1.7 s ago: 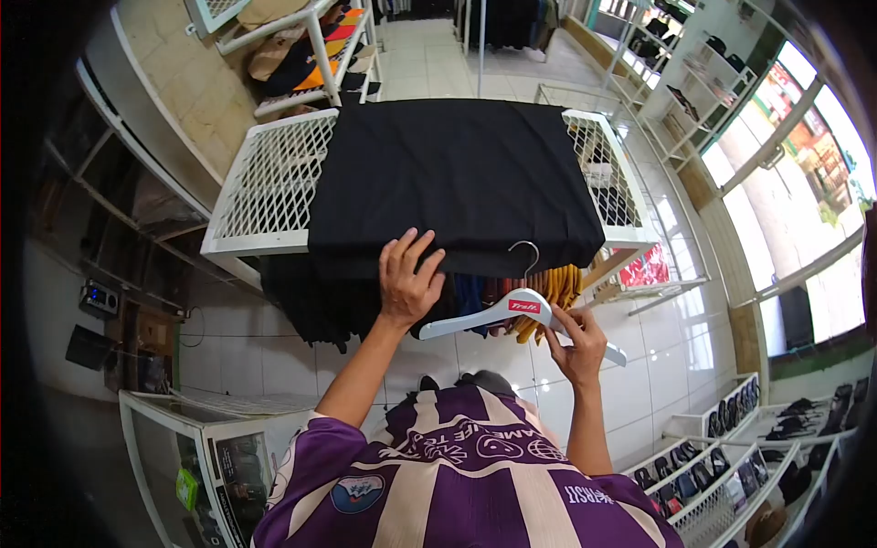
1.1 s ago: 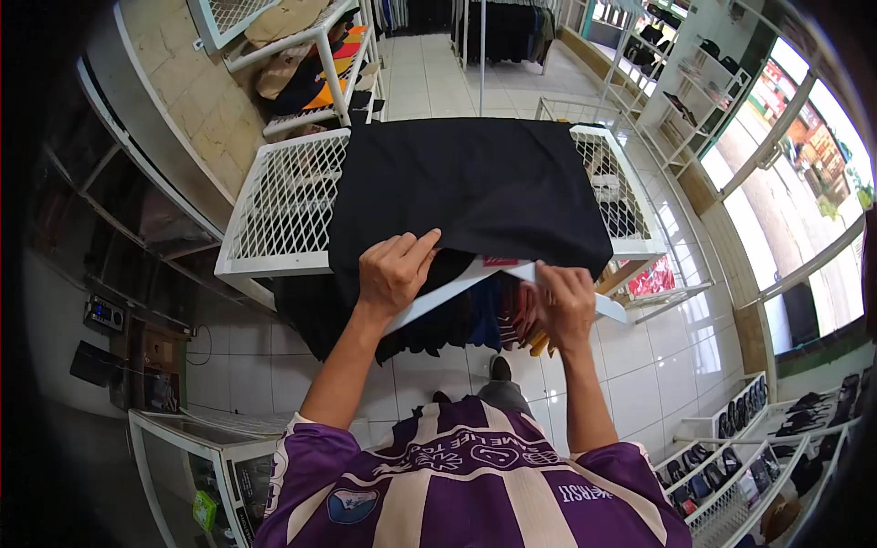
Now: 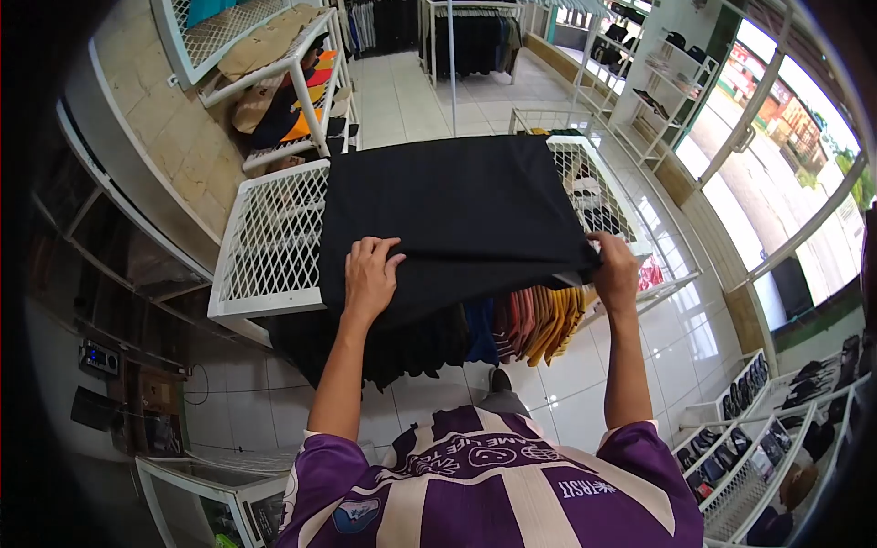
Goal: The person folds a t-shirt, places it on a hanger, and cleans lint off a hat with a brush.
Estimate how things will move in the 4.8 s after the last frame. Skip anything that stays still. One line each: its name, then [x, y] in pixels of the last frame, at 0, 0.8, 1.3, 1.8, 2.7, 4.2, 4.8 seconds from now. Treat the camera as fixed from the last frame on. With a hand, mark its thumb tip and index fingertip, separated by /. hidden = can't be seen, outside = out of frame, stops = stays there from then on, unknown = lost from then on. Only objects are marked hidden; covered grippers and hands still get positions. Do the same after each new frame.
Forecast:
black t-shirt: [452, 219] [450, 218] [450, 215] [445, 219] [433, 227] [435, 224] [431, 232]
left hand: [399, 255]/[395, 241] [403, 261]/[386, 252] [401, 240]/[376, 226] [381, 299]/[369, 271] [389, 271]/[382, 271] [360, 302]/[361, 292] [373, 254]/[361, 240]
right hand: [587, 254]/[594, 243] [506, 241]/[514, 231] [520, 223]/[532, 219] [534, 270]/[540, 245] [531, 250]/[539, 250] [551, 273]/[548, 265] [522, 232]/[530, 224]

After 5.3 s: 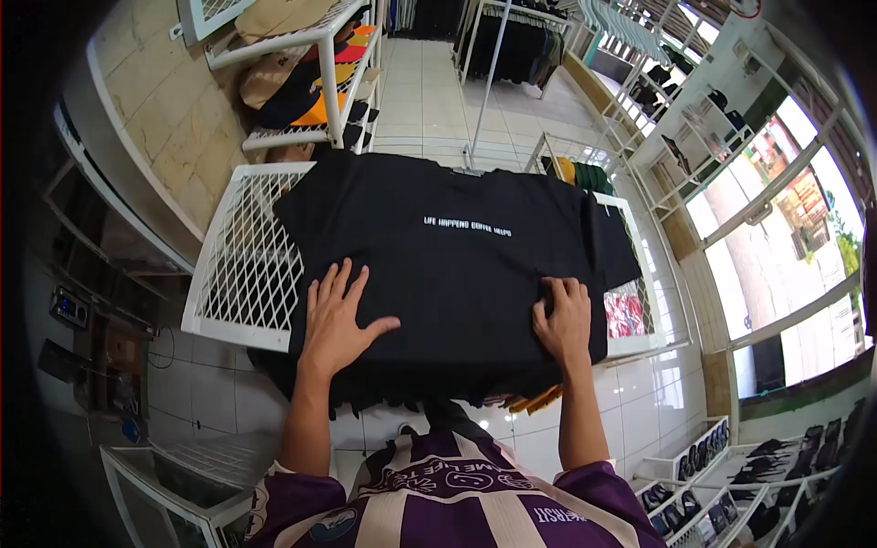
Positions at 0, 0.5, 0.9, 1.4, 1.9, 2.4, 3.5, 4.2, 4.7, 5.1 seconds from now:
black t-shirt: [455, 274] [462, 255] [460, 253] [468, 259] [475, 349] [513, 404] [546, 482] [572, 503] [562, 545] outside
white hanger with red logo: hidden [473, 166] [458, 174] [482, 111] [557, 167] [591, 238] [457, 470] [542, 506] outside outside
left hand: [393, 319]/[361, 265] [433, 313]/[408, 237] [455, 264]/[440, 220] [452, 264]/[440, 219] [494, 178]/[494, 140] [516, 282]/[498, 245] [474, 490]/[433, 482] [532, 528]/[504, 521] outside outside
right hand: [542, 304]/[547, 277] [498, 208]/[498, 196] [456, 157]/[458, 163] [494, 54]/[490, 54] [624, 152]/[630, 144] [540, 268]/[545, 260] [556, 472]/[556, 464] [567, 494]/[555, 468] [569, 501]/[564, 507] outside

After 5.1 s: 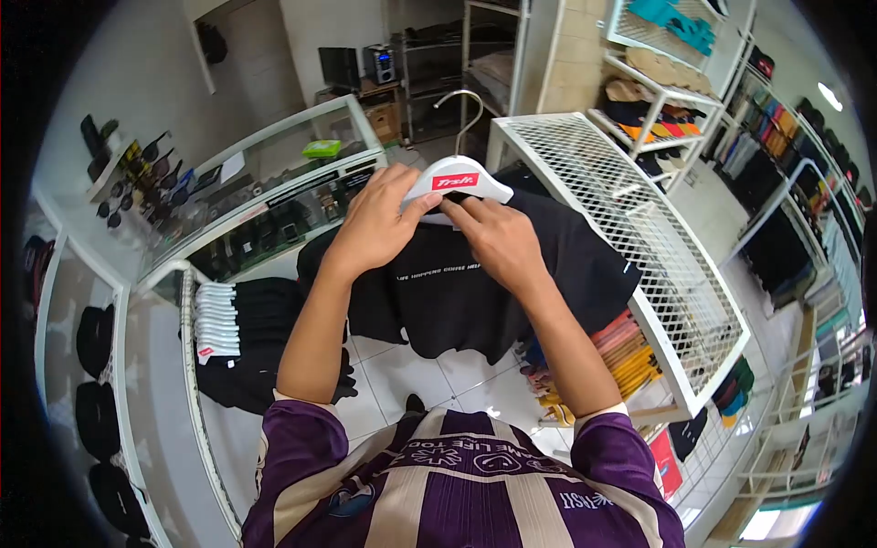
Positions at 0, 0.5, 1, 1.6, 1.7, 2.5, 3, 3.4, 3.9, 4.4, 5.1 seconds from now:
black t-shirt: [445, 288] [312, 270] [289, 253] [283, 212] [282, 213] [342, 261] [414, 309] [464, 359] [472, 382] [484, 354] [480, 344]
white hanger with red logo: [455, 179] [322, 169] [265, 190] [268, 202] [268, 202] [310, 236] [369, 268] [428, 321] [429, 338] [440, 337] [452, 357]
green lint brush: [321, 149] [321, 149] [321, 149] [308, 147] [306, 156] [451, 227] [508, 252] [511, 306] [520, 295] [527, 277] [532, 271]
left hand: [434, 199]/[420, 183] [305, 186]/[301, 177] [272, 192]/[258, 191] [273, 195]/[266, 209] [272, 195]/[265, 209] [315, 228]/[318, 240] [382, 261]/[374, 270] [437, 313]/[433, 328] [443, 330]/[434, 339] [451, 346]/[442, 332] [434, 378]/[451, 341]
right hand: [466, 231]/[448, 206] [366, 188]/[370, 154] [314, 183]/[322, 173] [306, 156]/[310, 132] [304, 168]/[308, 141] [439, 232]/[465, 213] [497, 257]/[525, 238] [498, 321]/[525, 283] [510, 308]/[532, 270] [518, 287]/[537, 256] [525, 282]/[539, 245]

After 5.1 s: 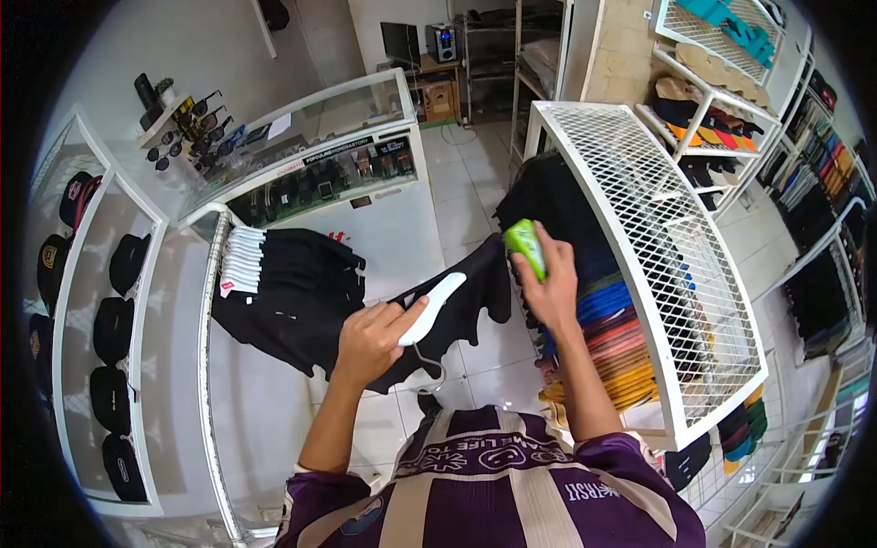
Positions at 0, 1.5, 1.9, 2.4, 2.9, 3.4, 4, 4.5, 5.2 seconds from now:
black t-shirt: [452, 308] [440, 347] [468, 349] [451, 324] [441, 323] [453, 326] [465, 322] [430, 307] [430, 330]
white hanger with red logo: [422, 315] [414, 287] [452, 245] [431, 249] [409, 266] [414, 274] [436, 313] [437, 328] [388, 273]
green lint brush: [525, 247] [529, 309] [507, 314] [497, 261] [504, 259] [547, 246] [527, 251] [487, 278] [548, 247]
left hand: [403, 333]/[422, 298] [435, 312]/[416, 291] [480, 263]/[442, 245] [435, 246]/[436, 259] [417, 265]/[419, 278] [425, 279]/[413, 277] [412, 328]/[442, 293] [417, 330]/[447, 308] [394, 267]/[399, 281]
right hand: [516, 257]/[537, 222] [514, 335]/[515, 289] [482, 344]/[497, 300] [481, 278]/[514, 232] [486, 272]/[525, 231] [533, 249]/[563, 229] [517, 266]/[537, 226] [482, 298]/[486, 255] [531, 252]/[565, 228]

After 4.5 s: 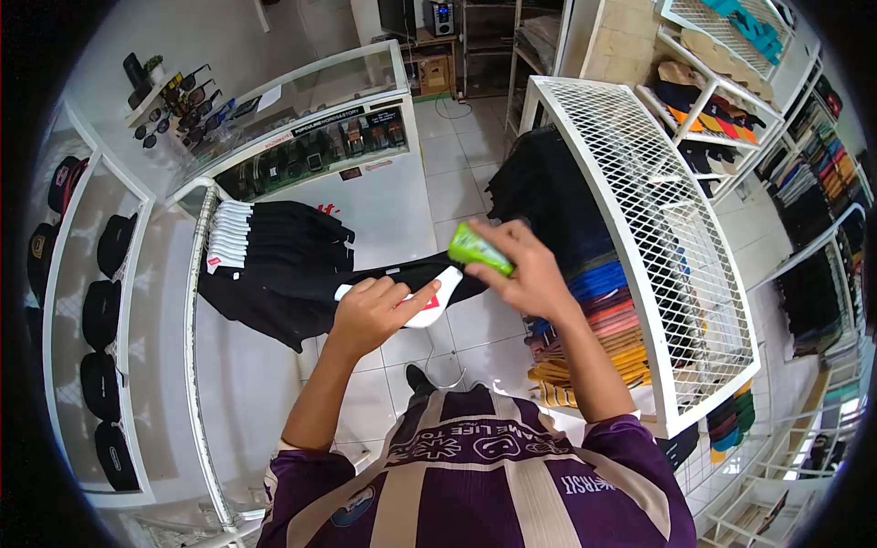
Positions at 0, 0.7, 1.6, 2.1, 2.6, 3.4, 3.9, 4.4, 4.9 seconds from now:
black t-shirt: [418, 281] [417, 305] [434, 301] [483, 295] [501, 309] [434, 331] [356, 340] [254, 321] [266, 309]
white hanger with red logo: [425, 303] [374, 244] [410, 250] [457, 271] [476, 280] [381, 268] [264, 294] [197, 266] [223, 271]
green lint brush: [478, 251] [542, 221] [533, 233] [584, 228] [648, 234] [660, 249] stops
left hand: [404, 305]/[435, 281] [380, 238]/[386, 253] [418, 251]/[409, 256] [453, 281]/[465, 256] [467, 290]/[489, 265] [378, 268]/[364, 255] [271, 297]/[257, 293] [192, 271]/[184, 267] [244, 270]/[223, 271]
right hand: [472, 272]/[478, 227] [525, 226]/[561, 202] [521, 245]/[552, 207] [573, 238]/[601, 211] [640, 239]/[668, 227] [447, 338]/[445, 311] [319, 307]/[326, 299] [254, 280]/[258, 270] [269, 279]/[259, 264]

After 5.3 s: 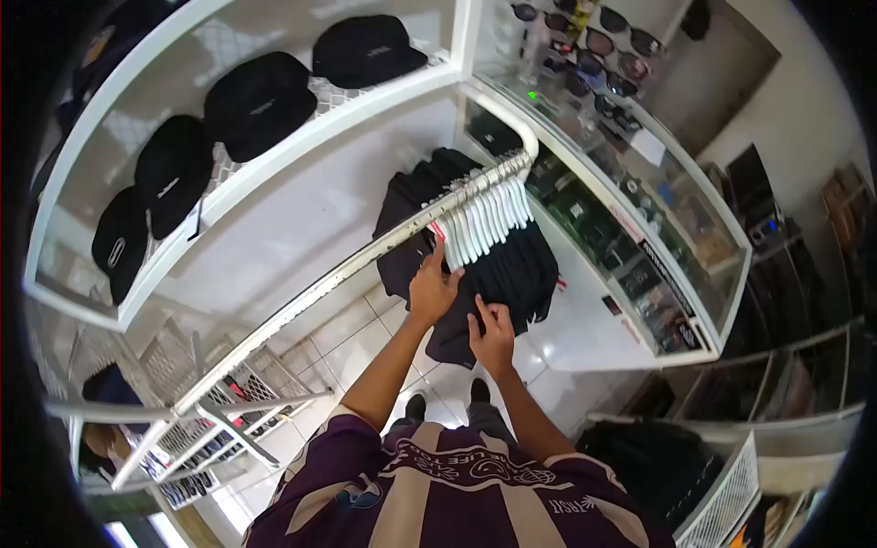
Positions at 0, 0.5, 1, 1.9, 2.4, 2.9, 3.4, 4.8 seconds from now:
black cap: [366, 51] [366, 51] [361, 44] [474, 85] [733, 255] [750, 265] [759, 246] [740, 229]
left hand: [460, 272]/[439, 238] [415, 151]/[402, 136] [382, 80]/[358, 70] [420, 166]/[370, 131] [685, 255]/[676, 220] [705, 272]/[703, 253] [718, 250]/[716, 228] [248, 132]/[219, 124]
right hand: [473, 315]/[478, 294] [446, 136]/[443, 118] [401, 61]/[425, 41] [527, 170]/[548, 132] [706, 297]/[721, 292] [713, 293]/[726, 292] [724, 267]/[738, 269] [304, 114]/[327, 89]

